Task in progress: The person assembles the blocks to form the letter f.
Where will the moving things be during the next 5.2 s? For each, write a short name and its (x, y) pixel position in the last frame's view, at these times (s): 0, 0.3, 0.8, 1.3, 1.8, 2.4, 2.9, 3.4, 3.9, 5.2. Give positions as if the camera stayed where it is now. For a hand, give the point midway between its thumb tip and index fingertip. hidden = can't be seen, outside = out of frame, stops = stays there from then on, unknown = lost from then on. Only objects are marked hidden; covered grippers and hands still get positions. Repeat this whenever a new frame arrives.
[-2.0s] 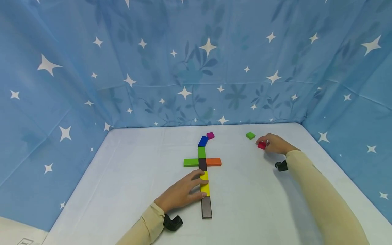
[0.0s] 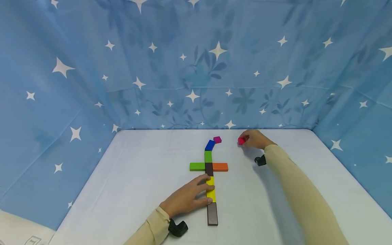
small red square block: (241, 141) (236, 141) (228, 140) stops
small green square block: (259, 141) (259, 141) (259, 141) (259, 141) (259, 141) (259, 141) (259, 141) (259, 141) hidden (270, 143)
right hand: (244, 143) (238, 143) (230, 142) (228, 142) (227, 141) (227, 141) (227, 141) (228, 140) (247, 139) (274, 144)

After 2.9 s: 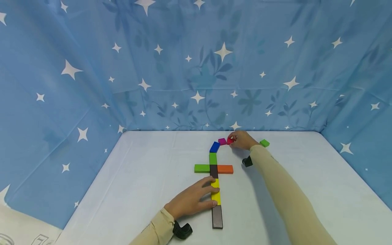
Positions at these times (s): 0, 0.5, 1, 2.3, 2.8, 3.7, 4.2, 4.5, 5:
small green square block: (265, 143) (265, 143) hidden (276, 146) (273, 146) (250, 146) (241, 146) (239, 145) (238, 145)
right hand: (231, 143) (233, 141) (253, 141) (280, 146) (278, 147) (253, 147) (244, 148) (242, 147) (241, 147)

